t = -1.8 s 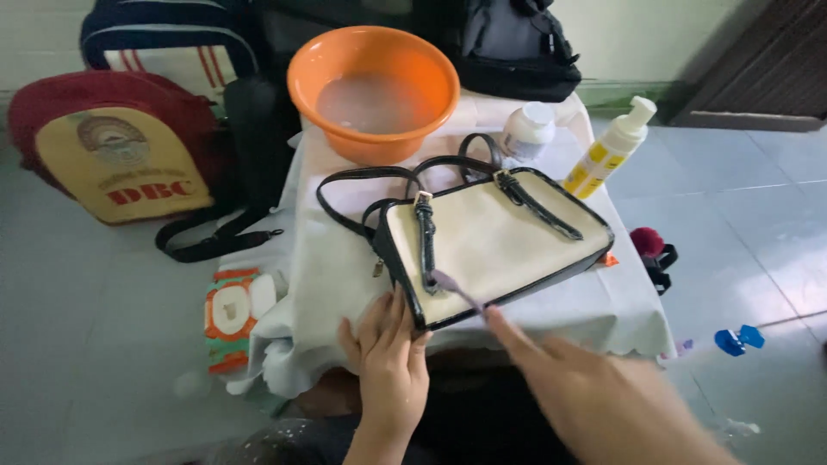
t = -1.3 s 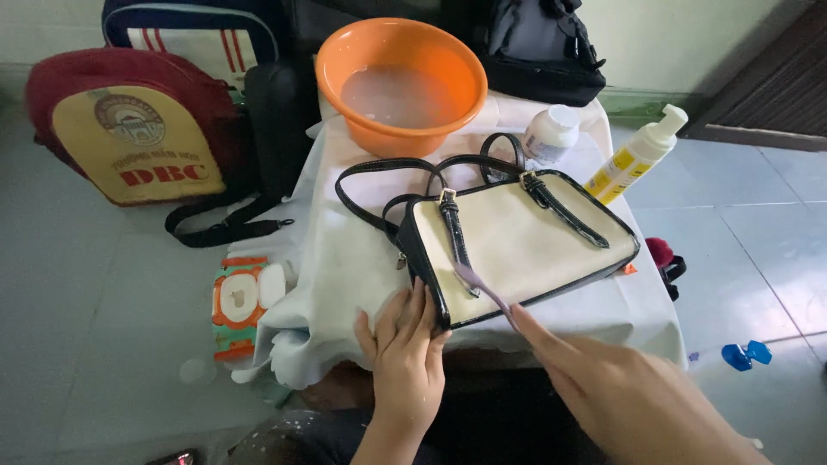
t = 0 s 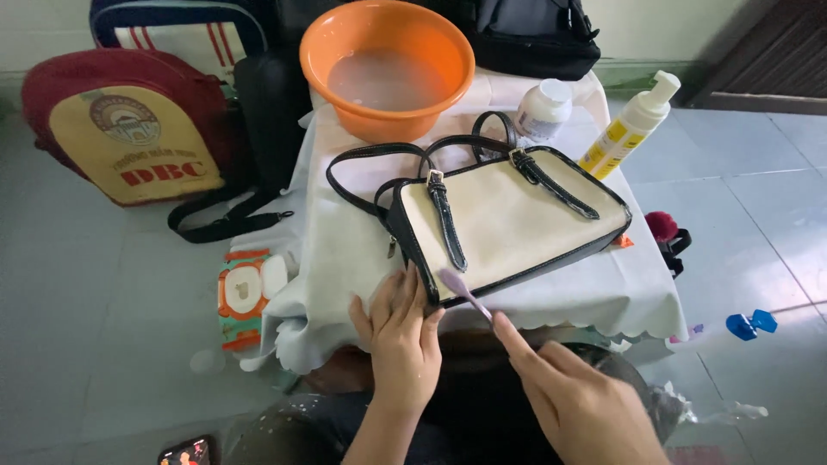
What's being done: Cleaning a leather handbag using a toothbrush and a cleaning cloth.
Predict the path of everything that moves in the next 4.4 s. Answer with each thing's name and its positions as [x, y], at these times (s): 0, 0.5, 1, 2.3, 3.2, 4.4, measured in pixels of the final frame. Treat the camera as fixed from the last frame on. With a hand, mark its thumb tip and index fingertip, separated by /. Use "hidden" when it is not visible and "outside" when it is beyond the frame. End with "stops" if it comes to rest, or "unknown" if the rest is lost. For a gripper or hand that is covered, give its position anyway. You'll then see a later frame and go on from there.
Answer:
purple toothbrush: [470, 298] [582, 268] [533, 275] [539, 239] [439, 252] [546, 281]
right hand: [530, 371]/[499, 319] [591, 335]/[586, 292] [560, 356]/[545, 302] [607, 299]/[570, 243] [523, 331]/[467, 266] [619, 361]/[578, 305]

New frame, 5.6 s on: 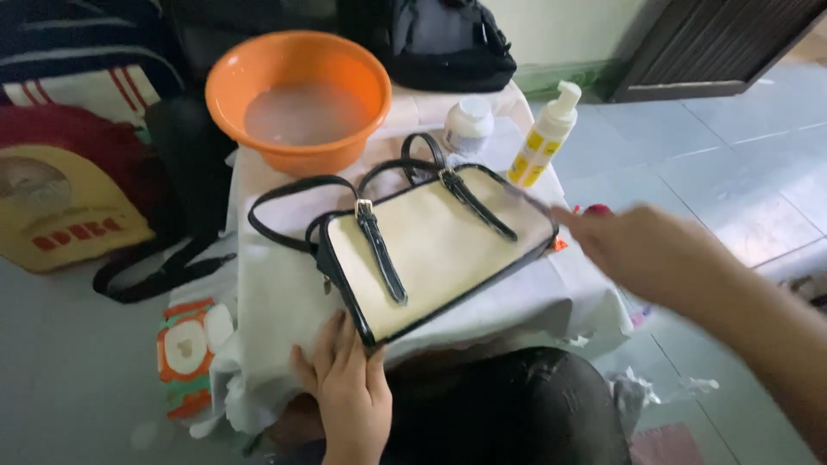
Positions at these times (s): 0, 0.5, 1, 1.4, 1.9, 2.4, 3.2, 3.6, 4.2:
purple toothbrush: [535, 203] [564, 230] [543, 204] [575, 229] [525, 195] [499, 214] [456, 304] [492, 266] [461, 289]
right hand: [580, 239]/[555, 209] [605, 286]/[590, 242] [587, 247]/[564, 211] [612, 281]/[598, 243] [562, 220]/[542, 204] [551, 249]/[507, 218] [503, 379]/[485, 323] [533, 343]/[512, 293] [487, 360]/[477, 329]

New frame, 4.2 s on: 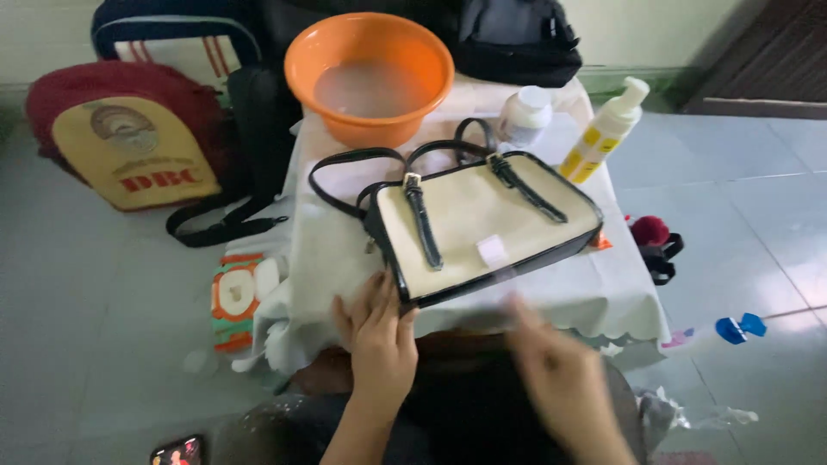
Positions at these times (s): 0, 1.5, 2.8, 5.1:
purple toothbrush: [501, 274] [537, 264] [546, 311] [615, 271]
left hand: [415, 313]/[403, 280] [413, 314]/[404, 286] [415, 318]/[404, 287] [159, 195]/[164, 195]
right hand: [518, 345]/[512, 314] [570, 340]/[551, 285] [590, 389]/[556, 347] [580, 383]/[567, 379]

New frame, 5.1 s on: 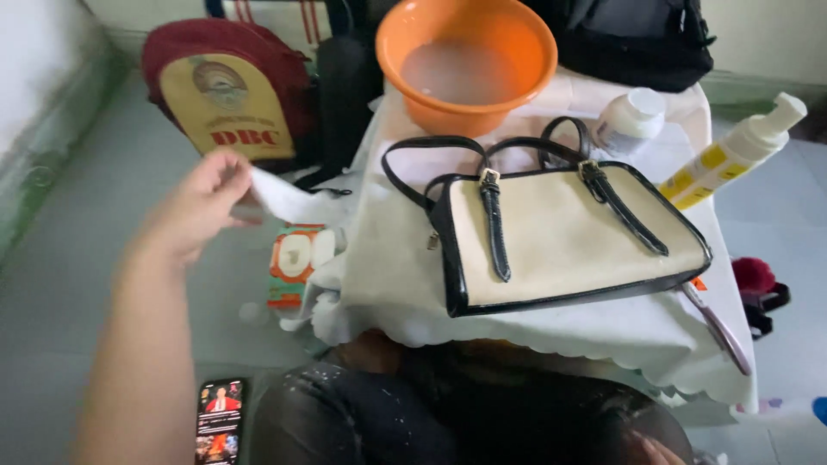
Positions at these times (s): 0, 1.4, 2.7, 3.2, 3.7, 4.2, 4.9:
white wet wipe: [292, 201] [565, 283] [572, 222] [516, 314] [588, 264] [819, 283] [615, 232]
left hand: [253, 180]/[257, 180] [512, 332]/[462, 255] [515, 332]/[459, 256] [517, 337]/[463, 257] [518, 328]/[459, 250] [517, 332]/[464, 257] [516, 334]/[462, 259]
right hand: [642, 434]/[626, 425] [613, 318]/[585, 284] [584, 250]/[583, 216] [553, 333]/[525, 318] [591, 305]/[581, 267] [818, 330]/[795, 314] [635, 263]/[624, 258]

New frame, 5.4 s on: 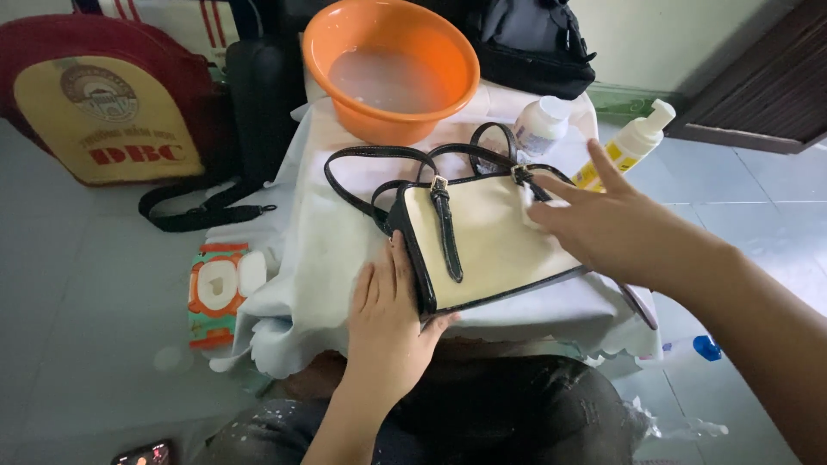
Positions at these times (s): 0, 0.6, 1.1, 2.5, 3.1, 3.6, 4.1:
white wet wipe: [530, 207] [506, 196] [420, 222] [463, 196] [517, 211] [451, 30] hidden
left hand: [459, 315]/[401, 245] [395, 208]/[409, 146] [410, 201]/[429, 194] [440, 186]/[440, 199] [448, 200]/[441, 199] [288, 199]/[275, 162] [111, 325]/[116, 292]
right hand: [577, 238]/[545, 222] [540, 192]/[520, 195] [438, 249]/[415, 237] [470, 209]/[468, 205] [533, 211]/[533, 212] outside/[461, 40] [399, 10]/outside

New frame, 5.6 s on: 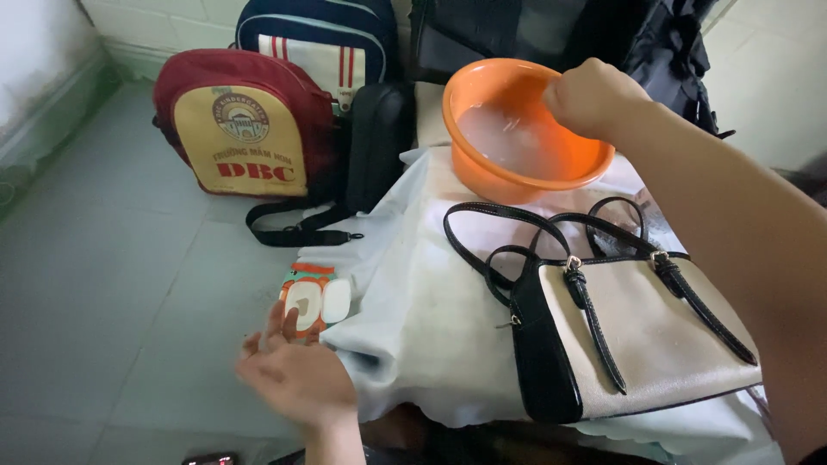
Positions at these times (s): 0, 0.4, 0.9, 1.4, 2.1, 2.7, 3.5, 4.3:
white wet wipe: hidden hidden [528, 146] [522, 100] [533, 86] [542, 74] hidden [672, 201]
left hand: [248, 359]/[257, 331] [245, 360]/[257, 331] [242, 364]/[255, 330] [240, 369]/[254, 327] [237, 373]/[251, 329] [231, 381]/[251, 327] [231, 388]/[245, 326] [305, 365]/[299, 320]
right hand: [558, 91]/[573, 109] [556, 107]/[567, 106] [529, 161]/[535, 153] [518, 97]/[529, 121] [548, 108]/[556, 119] [558, 102]/[540, 78] [544, 101]/[551, 108] [660, 209]/[663, 184]

